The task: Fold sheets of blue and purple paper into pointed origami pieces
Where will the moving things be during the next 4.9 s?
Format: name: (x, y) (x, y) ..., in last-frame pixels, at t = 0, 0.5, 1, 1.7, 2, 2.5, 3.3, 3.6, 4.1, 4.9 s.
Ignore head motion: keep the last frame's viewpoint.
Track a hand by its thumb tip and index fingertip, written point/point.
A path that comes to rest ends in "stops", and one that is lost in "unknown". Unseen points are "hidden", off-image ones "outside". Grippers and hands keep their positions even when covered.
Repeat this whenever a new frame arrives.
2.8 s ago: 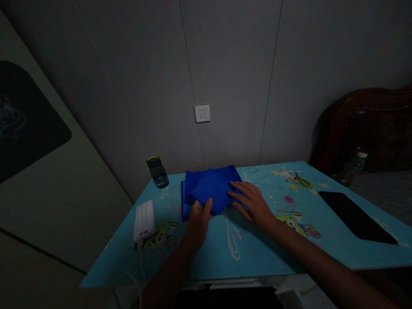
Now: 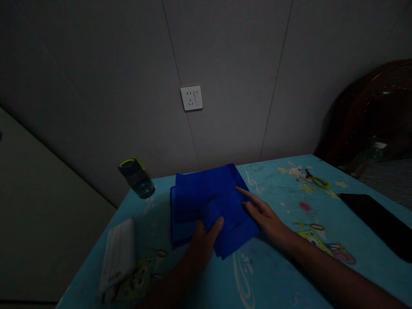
blue paper origami boat: (230, 223) (219, 214) (223, 212) (230, 215) (227, 212) (234, 214) (230, 234) (218, 222) (220, 226) (228, 235)
left hand: (221, 217)/(217, 214) (212, 212)/(207, 207) (220, 220)/(210, 200) (213, 214)/(202, 194) (214, 219)/(217, 204) (219, 222)/(226, 209) (227, 226)/(225, 217) (212, 211)/(209, 204) (204, 209)/(203, 204) unknown
right hand: (244, 205)/(233, 192) (236, 228)/(227, 208) (245, 212)/(235, 211) (246, 207)/(242, 210) (244, 211)/(238, 206) (248, 206)/(247, 209) (238, 219)/(233, 217) (231, 226)/(231, 219) (230, 233)/(230, 236) (230, 241)/(229, 216)

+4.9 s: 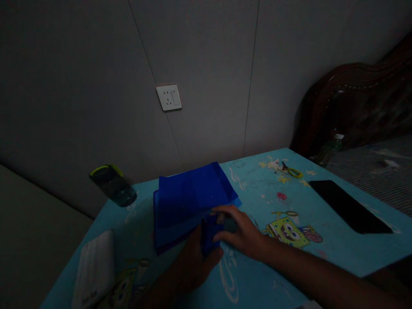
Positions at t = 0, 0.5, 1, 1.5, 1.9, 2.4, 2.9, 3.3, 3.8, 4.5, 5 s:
blue paper origami boat: (210, 233) (211, 240) (215, 230) (219, 221) (220, 222) (215, 237) (217, 237) (215, 231) (214, 230) (216, 233) (212, 232)
right hand: (212, 239)/(210, 214) (212, 236)/(209, 226) (218, 223)/(221, 227) (221, 210)/(221, 213) (221, 208)/(228, 216) (222, 215)/(212, 223) (221, 224)/(212, 224) (218, 218)/(215, 221) (218, 217)/(214, 218) (219, 215)/(215, 221) (219, 211)/(221, 219)

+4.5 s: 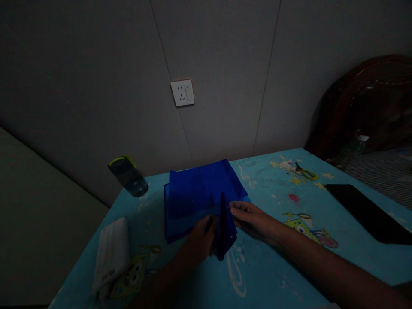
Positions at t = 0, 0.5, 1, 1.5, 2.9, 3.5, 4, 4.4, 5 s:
blue paper origami boat: (225, 228) (221, 226) (224, 227) (228, 225) (227, 231) (228, 227) (222, 209) stops
left hand: (221, 215)/(221, 230) (217, 213)/(221, 215) (216, 213)/(217, 201) (223, 224)/(220, 204) (227, 232)/(227, 232) (223, 226)/(225, 214) (200, 207)/(201, 205) (202, 209)/(206, 206) (214, 220)/(213, 243)
right hand: (230, 211)/(225, 216) (230, 207)/(231, 215) (230, 205)/(232, 215) (229, 201)/(221, 201) (224, 222)/(228, 229) (225, 214)/(223, 211) (241, 193)/(240, 193) (244, 191)/(241, 190) (232, 207)/(229, 199)

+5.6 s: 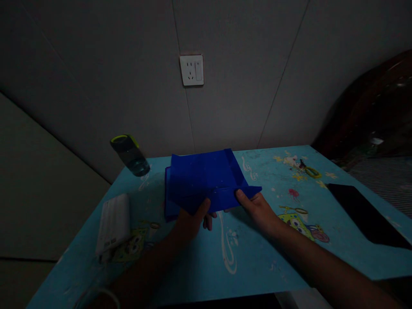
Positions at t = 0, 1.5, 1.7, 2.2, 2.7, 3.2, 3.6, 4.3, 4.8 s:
blue paper origami boat: (220, 199) (208, 196) (208, 199) (215, 194) (210, 183) (228, 191) (210, 211) (219, 212) (203, 194)
left hand: (210, 198)/(213, 215) (198, 188)/(206, 214) (195, 189)/(200, 216) (195, 191)/(206, 222) (194, 189)/(202, 214) (222, 223)/(220, 191) (225, 216)/(220, 209) (222, 215)/(223, 201) (207, 191)/(207, 197)
right hand: (237, 189)/(228, 206) (234, 194)/(232, 220) (235, 194)/(238, 224) (250, 184)/(243, 213) (243, 185)/(236, 207) (227, 200)/(230, 214) (222, 225)/(228, 234) (226, 204)/(220, 202) (217, 225)/(212, 214)

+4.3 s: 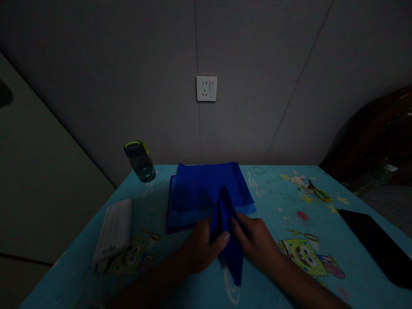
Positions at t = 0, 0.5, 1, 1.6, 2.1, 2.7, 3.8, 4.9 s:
blue paper origami boat: (229, 232) (212, 210) (289, 171) (291, 176) (287, 175) stops
creased dark blue paper sheet: (209, 185) (209, 185) (209, 185) (209, 185) (209, 190) (209, 189) (232, 219) (255, 237)
left hand: (227, 234)/(228, 218) (213, 205)/(212, 211) (216, 214)/(220, 227) (206, 204)/(207, 213) (179, 194)/(174, 192) (180, 197)/(176, 191) (184, 187)/(178, 174) (202, 202)/(205, 196)
right hand: (232, 221)/(225, 218) (221, 244)/(216, 230) (288, 186)/(288, 185) (295, 187)/(301, 180) (248, 200)/(248, 195) (247, 201)/(248, 187) (280, 187)/(277, 182) (255, 200)/(250, 192)

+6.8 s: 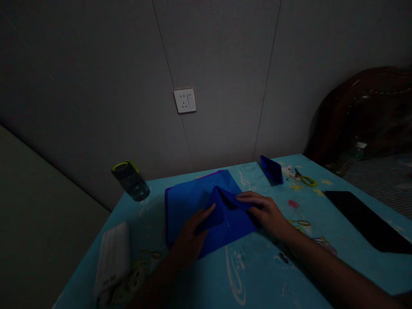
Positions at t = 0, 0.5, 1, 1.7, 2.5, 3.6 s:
creased dark blue paper sheet: (225, 218) (247, 182) (210, 215) (210, 204) (218, 231) (216, 244)
left hand: (209, 227)/(214, 205) (202, 208)/(202, 205) (200, 220)/(199, 209) (215, 228)/(218, 227) (209, 219)/(210, 207) (209, 225)/(219, 217)
right hand: (244, 205)/(237, 201) (271, 196)/(268, 188) (234, 249)/(220, 238) (225, 222)/(234, 232) (233, 210)/(230, 202) (238, 229)/(222, 232)

